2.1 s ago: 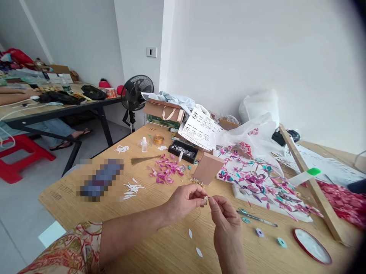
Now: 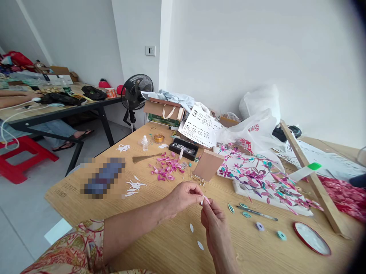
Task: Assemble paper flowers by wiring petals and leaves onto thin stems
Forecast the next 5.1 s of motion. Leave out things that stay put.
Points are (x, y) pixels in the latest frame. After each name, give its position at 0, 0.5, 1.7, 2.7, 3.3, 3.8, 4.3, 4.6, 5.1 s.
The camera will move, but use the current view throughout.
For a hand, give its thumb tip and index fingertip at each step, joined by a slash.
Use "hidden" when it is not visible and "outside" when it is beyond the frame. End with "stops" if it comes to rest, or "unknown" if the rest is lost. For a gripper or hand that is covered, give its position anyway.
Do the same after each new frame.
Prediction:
pink and white paper petal on thin wire: (205, 199) (205, 195) (205, 196) (196, 181) (194, 177) (204, 193) (211, 204) (212, 199) (216, 208)
thin pale silk thread: hidden hidden hidden (211, 203) (226, 207) hidden hidden hidden (226, 202)
left hand: (205, 199)/(204, 200) (206, 195)/(206, 198) (201, 195)/(204, 200) (197, 181)/(196, 182) (194, 175)/(193, 176) (207, 189)/(205, 191) (207, 201)/(211, 208) (212, 198)/(211, 200) (211, 207)/(213, 210)
right hand: (203, 198)/(201, 205) (205, 202)/(203, 201) (200, 208)/(196, 216) (221, 235)/(217, 234) unknown

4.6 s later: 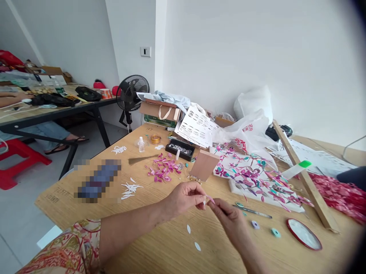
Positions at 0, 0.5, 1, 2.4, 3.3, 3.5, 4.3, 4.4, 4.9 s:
pink and white paper petal on thin wire: (208, 199) (212, 208) (207, 202) (212, 214) (200, 188) (203, 192) (203, 197) (203, 200) (205, 196)
thin pale silk thread: hidden (222, 201) hidden (213, 202) (230, 214) (228, 228) hidden hidden hidden
left hand: (207, 198)/(207, 200) (207, 207)/(209, 210) (202, 201)/(206, 206) (208, 212)/(211, 218) (202, 187)/(200, 189) (206, 191)/(203, 193) (199, 196)/(203, 201) (202, 200)/(205, 204) (200, 195)/(205, 199)
right hand: (210, 202)/(208, 211) (222, 197)/(219, 200) (224, 208)/(217, 209) (218, 197)/(214, 202) unknown

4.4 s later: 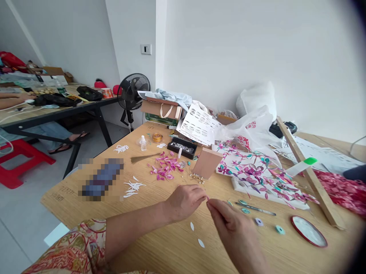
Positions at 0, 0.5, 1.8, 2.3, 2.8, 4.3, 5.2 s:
pink and white paper petal on thin wire: (206, 198) (208, 194) (210, 191) (213, 196) stops
left hand: (206, 198)/(208, 202) (203, 193)/(209, 197) (207, 189)/(206, 191) (210, 194)/(213, 198) (209, 194)/(211, 197) (208, 201)/(210, 196) (213, 198)/(211, 201)
right hand: (211, 205)/(207, 212) (202, 208)/(199, 217) (242, 227)/(243, 230) (207, 201)/(210, 186) (210, 199)/(208, 202) (213, 201)/(211, 204) (212, 202)/(209, 203)

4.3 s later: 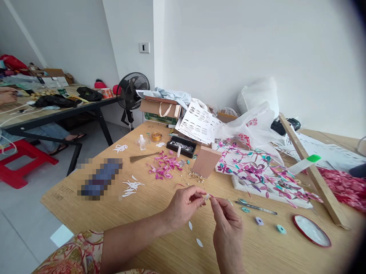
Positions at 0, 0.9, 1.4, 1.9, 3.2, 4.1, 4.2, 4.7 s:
pink and white paper petal on thin wire: (208, 196) (208, 197) (207, 197) (207, 197) (206, 198) (201, 194) (201, 196) (204, 194)
left hand: (206, 200)/(208, 195) (210, 197)/(209, 200) (209, 196)/(210, 201) (209, 198)/(207, 200) (209, 198)/(208, 201) (196, 194)/(199, 200) (197, 195)/(199, 200) (201, 193)/(205, 198)
right hand: (211, 201)/(209, 203) (210, 202)/(207, 202) (208, 201)/(207, 204) (209, 202)/(207, 203) (208, 202)/(205, 203) (193, 204)/(189, 214) (193, 206)/(190, 216) (200, 203)/(198, 212)

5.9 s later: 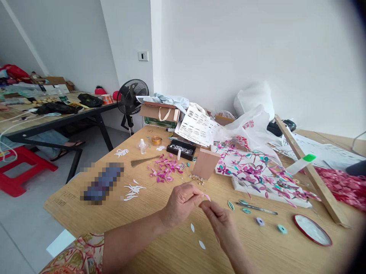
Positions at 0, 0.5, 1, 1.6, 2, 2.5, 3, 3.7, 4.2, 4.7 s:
pink and white paper petal on thin wire: (206, 196) (211, 205) (212, 212) (206, 203) (209, 201) (217, 228) (207, 201) (209, 211) (206, 196) (211, 209)
thin pale silk thread: hidden (213, 195) (220, 209) (231, 230) (228, 203) (220, 210) hidden hidden (204, 208) hidden
left hand: (204, 196)/(207, 200) (208, 204)/(211, 208) (210, 210)/(214, 216) (204, 201)/(207, 206) (205, 198)/(208, 202) (214, 221)/(215, 228) (207, 200)/(209, 206) (208, 208)/(209, 213) (204, 193)/(206, 198) (207, 204)/(210, 209)
right hand: (203, 204)/(201, 214) (216, 192)/(214, 198) (221, 197)/(217, 201) (218, 226)/(211, 229) (212, 203)/(210, 211) (232, 191)/(228, 194) (233, 217)/(223, 217) (225, 217)/(218, 221) (205, 229)/(204, 241) (211, 201)/(210, 209)

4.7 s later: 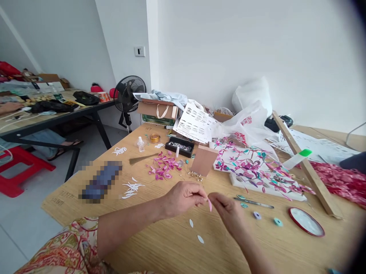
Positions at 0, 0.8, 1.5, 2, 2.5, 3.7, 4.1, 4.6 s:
pink and white paper petal on thin wire: (210, 205) (210, 205) (210, 211) (208, 209) (204, 193) (210, 201) (207, 199) (207, 199)
thin pale silk thread: hidden hidden hidden (203, 219) (199, 208) hidden (206, 212) (204, 202)
left hand: (206, 200)/(209, 204) (205, 200)/(209, 203) (209, 205)/(211, 211) (208, 208)/(207, 212) (202, 191)/(204, 196) (209, 198)/(210, 202) (206, 198)/(209, 203) (205, 195)/(208, 197)
right hand: (210, 197)/(209, 205) (208, 197)/(207, 205) (217, 193)/(214, 200) (222, 215)/(217, 220) (199, 227)/(194, 234) (208, 198)/(206, 206) (210, 223)/(208, 234) (203, 207)/(200, 214)

